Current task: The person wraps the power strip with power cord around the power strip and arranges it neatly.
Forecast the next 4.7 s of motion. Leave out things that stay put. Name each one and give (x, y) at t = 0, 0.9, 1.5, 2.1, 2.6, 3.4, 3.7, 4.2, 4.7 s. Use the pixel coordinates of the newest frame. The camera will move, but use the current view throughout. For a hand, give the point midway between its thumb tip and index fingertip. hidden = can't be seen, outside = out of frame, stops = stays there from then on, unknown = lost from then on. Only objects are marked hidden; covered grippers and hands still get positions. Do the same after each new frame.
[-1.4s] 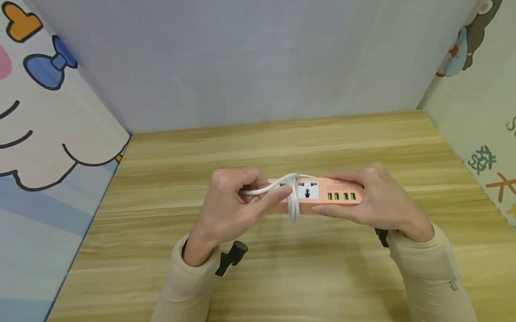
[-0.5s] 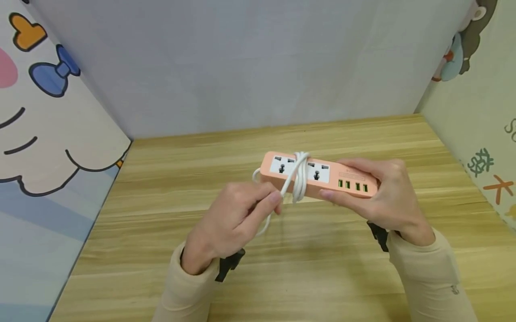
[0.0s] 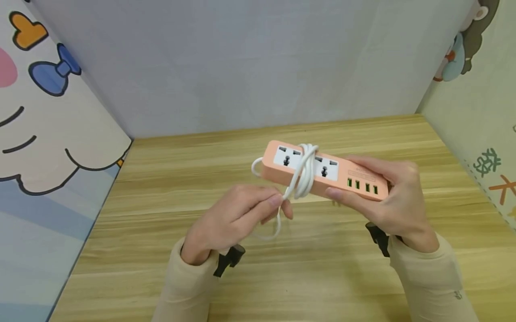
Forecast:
pink power strip with white cord: (324, 173) (327, 166) (327, 171) (330, 180) (328, 190) (312, 213) (308, 224) (300, 234) (294, 230)
left hand: (278, 207) (274, 206) (283, 206) (272, 211) (275, 203) (282, 201) (269, 198) (277, 201) (273, 194)
right hand: (328, 178) (332, 171) (334, 174) (336, 178) (333, 189) (319, 205) (314, 215) (302, 228) (295, 232)

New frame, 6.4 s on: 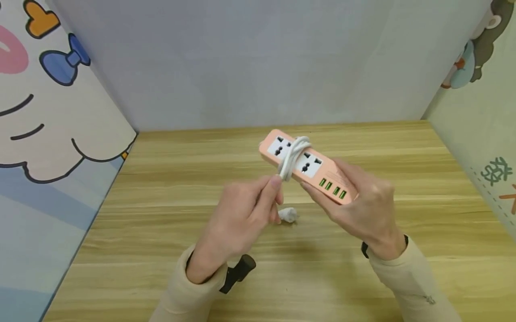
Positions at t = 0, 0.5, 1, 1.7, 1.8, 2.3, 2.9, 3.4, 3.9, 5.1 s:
pink power strip with white cord: (308, 167) (328, 156) (334, 153) (346, 152) (345, 153) (343, 155) (352, 163) (340, 183) (332, 203) (312, 214)
left hand: (278, 192) (294, 192) (298, 189) (288, 189) (285, 187) (276, 186) (271, 181) (261, 173) stops
right hand: (310, 175) (330, 163) (342, 159) (351, 159) (351, 160) (350, 162) (358, 166) (346, 182) (335, 201) (318, 214)

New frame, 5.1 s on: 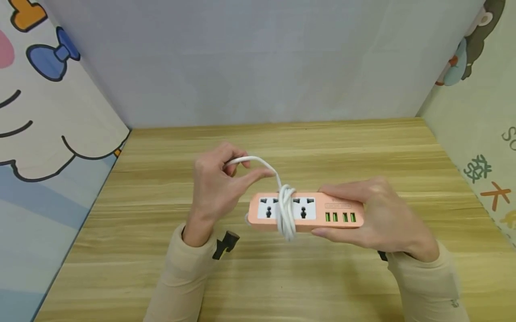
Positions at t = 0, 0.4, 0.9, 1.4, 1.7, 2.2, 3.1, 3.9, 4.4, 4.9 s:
pink power strip with white cord: (306, 211) (301, 208) (299, 192) (296, 177) (300, 171) (314, 160) (319, 164) (310, 166) (303, 166) (293, 185)
left hand: (257, 170) (261, 174) (271, 180) (278, 182) (285, 182) (303, 193) (285, 179) (279, 184) (261, 158) (269, 178)
right hand: (311, 210) (304, 209) (298, 199) (300, 184) (304, 179) (315, 167) (322, 170) (315, 172) (305, 171) (294, 187)

